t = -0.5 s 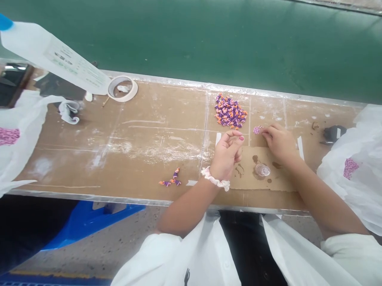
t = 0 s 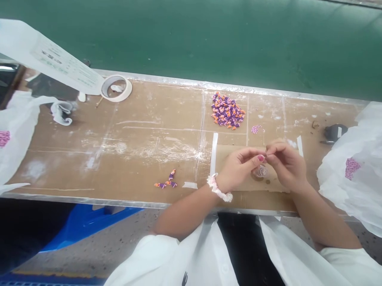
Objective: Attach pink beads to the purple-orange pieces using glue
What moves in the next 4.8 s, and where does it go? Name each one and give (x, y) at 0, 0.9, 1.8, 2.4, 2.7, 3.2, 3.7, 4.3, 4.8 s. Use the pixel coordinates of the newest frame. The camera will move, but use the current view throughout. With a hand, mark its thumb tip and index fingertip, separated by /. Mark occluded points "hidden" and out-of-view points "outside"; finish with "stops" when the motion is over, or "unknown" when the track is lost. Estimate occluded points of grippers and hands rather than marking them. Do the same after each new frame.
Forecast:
purple-orange piece: (172, 175) (172, 175) (172, 175) (172, 175) (172, 175) (172, 175) (172, 175) (208, 175) (254, 176)
thin glue applicator stick: (267, 156) (276, 169) (276, 172) (276, 169) (269, 168) (271, 167) (273, 166) (273, 167) (272, 189)
left hand: (269, 158)/(266, 158) (273, 168)/(267, 172) (269, 173)/(267, 178) (270, 169)/(269, 173) (257, 153)/(258, 157) (253, 151)/(254, 147) (206, 168)/(208, 170) (185, 170)/(184, 176) (260, 174)/(252, 177)
right hand: (269, 156)/(270, 159) (269, 171)/(272, 170) (274, 173)/(284, 178) (277, 171)/(284, 176) (276, 172)/(275, 176) (270, 172)/(272, 176) (281, 170)/(283, 172) (282, 173)/(281, 175) (276, 192)/(283, 198)

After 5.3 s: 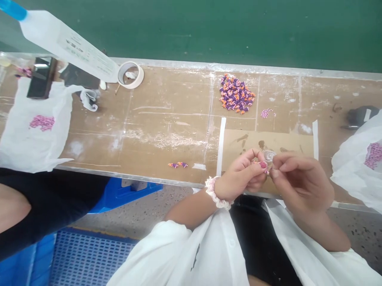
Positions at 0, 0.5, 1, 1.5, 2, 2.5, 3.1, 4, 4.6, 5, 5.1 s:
purple-orange piece: (263, 167) (265, 169) (265, 167) (268, 162) (240, 106) hidden hidden hidden hidden hidden hidden
thin glue applicator stick: (270, 169) (269, 172) (268, 173) (272, 169) (273, 109) (266, 95) (261, 118) (274, 145) (270, 144) stops
left hand: (270, 162)/(260, 167) (271, 163)/(261, 166) (273, 164)/(262, 161) (274, 163)/(263, 161) (246, 109)/(246, 104) (240, 115)/(238, 103) (258, 123)/(256, 126) (272, 140)/(261, 148) (267, 144)/(262, 152) stops
right hand: (275, 173)/(283, 174) (273, 175)/(280, 184) (271, 177)/(279, 186) (272, 171)/(279, 180) (275, 113)/(275, 113) (270, 94)/(266, 97) (265, 117)/(264, 123) (272, 148)/(270, 147) (270, 147)/(278, 153) (270, 148)/(277, 150) (269, 147)/(275, 150)

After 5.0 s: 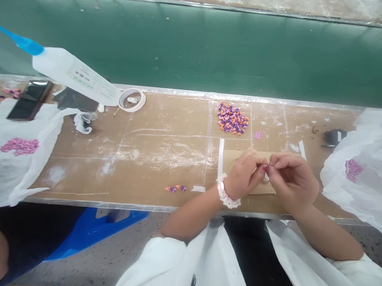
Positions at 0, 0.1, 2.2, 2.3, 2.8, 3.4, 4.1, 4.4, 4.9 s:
purple-orange piece: (181, 188) (181, 188) (208, 176) (228, 177) (256, 182) (266, 191) (266, 194) (268, 192) (233, 129)
thin glue applicator stick: (269, 166) (270, 165) (295, 170) (286, 175) (274, 188) (274, 195) (273, 199) (273, 199) (276, 157)
left hand: (265, 167)/(264, 174) (265, 168)/(265, 173) (207, 177)/(208, 180) (224, 178)/(227, 182) (267, 187)/(258, 185) (271, 188)/(259, 186) (272, 193)/(258, 189) (274, 190)/(261, 187) (242, 129)/(240, 128)
right hand: (270, 169)/(277, 172) (269, 168)/(276, 171) (292, 172)/(303, 175) (288, 176)/(300, 181) (277, 186)/(288, 190) (274, 197)/(286, 208) (276, 199)/(281, 208) (277, 199)/(280, 210) (279, 160)/(279, 160)

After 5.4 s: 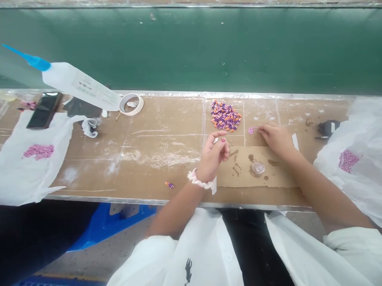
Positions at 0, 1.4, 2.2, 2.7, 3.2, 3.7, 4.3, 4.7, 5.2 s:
purple-orange piece: (169, 185) (169, 185) (169, 185) (169, 185) (169, 185) (172, 183) (226, 177) (236, 181) (235, 182)
thin glue applicator stick: (257, 131) (263, 168) (263, 170) (263, 162) (261, 162) (262, 164) (243, 181) stops
left hand: (226, 139)/(224, 135) (262, 168)/(256, 175) (260, 177)/(263, 180) (214, 162)/(216, 165) (158, 180)/(161, 183) (175, 184)/(174, 190) (227, 173)/(224, 180) (240, 174)/(235, 176) (238, 174)/(234, 176)
right hand: (262, 131)/(259, 134) (264, 172)/(263, 170) (266, 176)/(263, 169) (268, 169)/(260, 160) (266, 170)/(261, 162) (265, 173)/(268, 166) (249, 185)/(245, 183) (247, 187)/(245, 188) (243, 186)/(242, 186)

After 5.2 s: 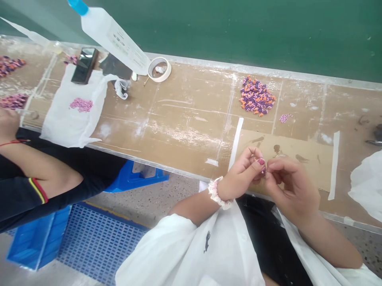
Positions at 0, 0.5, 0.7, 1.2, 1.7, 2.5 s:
thin glue applicator stick: (267, 171) (268, 170) (268, 170) (271, 162) (293, 165) (337, 167)
left hand: (270, 160)/(259, 162) (274, 160)/(263, 162) (274, 160)/(264, 162) (270, 157)/(260, 161) (258, 156)/(259, 156) (267, 110)/(260, 81)
right hand: (267, 174)/(269, 174) (268, 172)/(269, 172) (270, 171)/(269, 172) (273, 168)/(275, 165) (293, 171)/(297, 170) (333, 180)/(332, 179)

